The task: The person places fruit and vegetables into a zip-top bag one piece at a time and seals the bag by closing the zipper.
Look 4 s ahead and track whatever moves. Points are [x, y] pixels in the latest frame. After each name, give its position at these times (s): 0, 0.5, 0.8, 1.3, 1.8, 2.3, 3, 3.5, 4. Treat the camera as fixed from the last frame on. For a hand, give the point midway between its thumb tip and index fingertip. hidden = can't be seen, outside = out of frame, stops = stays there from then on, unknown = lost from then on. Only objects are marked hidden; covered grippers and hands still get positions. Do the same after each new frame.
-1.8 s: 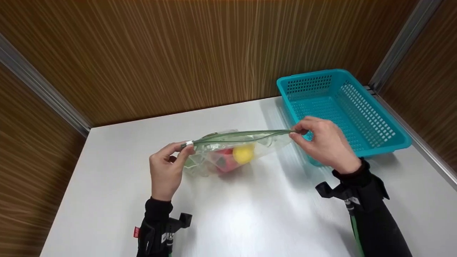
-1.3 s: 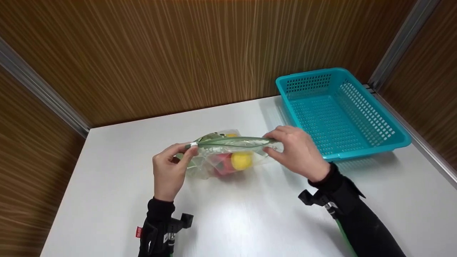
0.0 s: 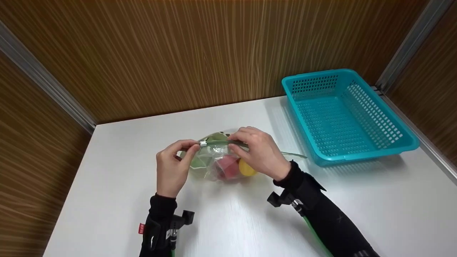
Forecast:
yellow pear: [248, 166] [251, 176] [250, 174] [250, 172] [249, 170] [245, 165] [243, 163] stops
left hand: [204, 144] [213, 146] [215, 148] [213, 147] [200, 144] [188, 141] [181, 140] [177, 139] [174, 139]
right hand: [232, 143] [222, 147] [221, 148] [224, 147] [231, 144] [242, 140] [252, 136] [261, 134] [270, 132]

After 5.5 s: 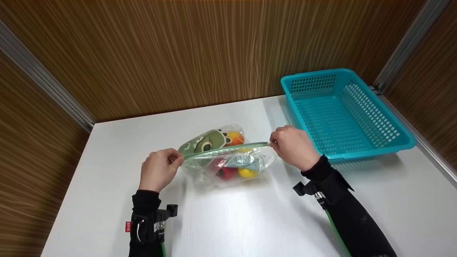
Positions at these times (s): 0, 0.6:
left hand: [187, 158] [190, 169]

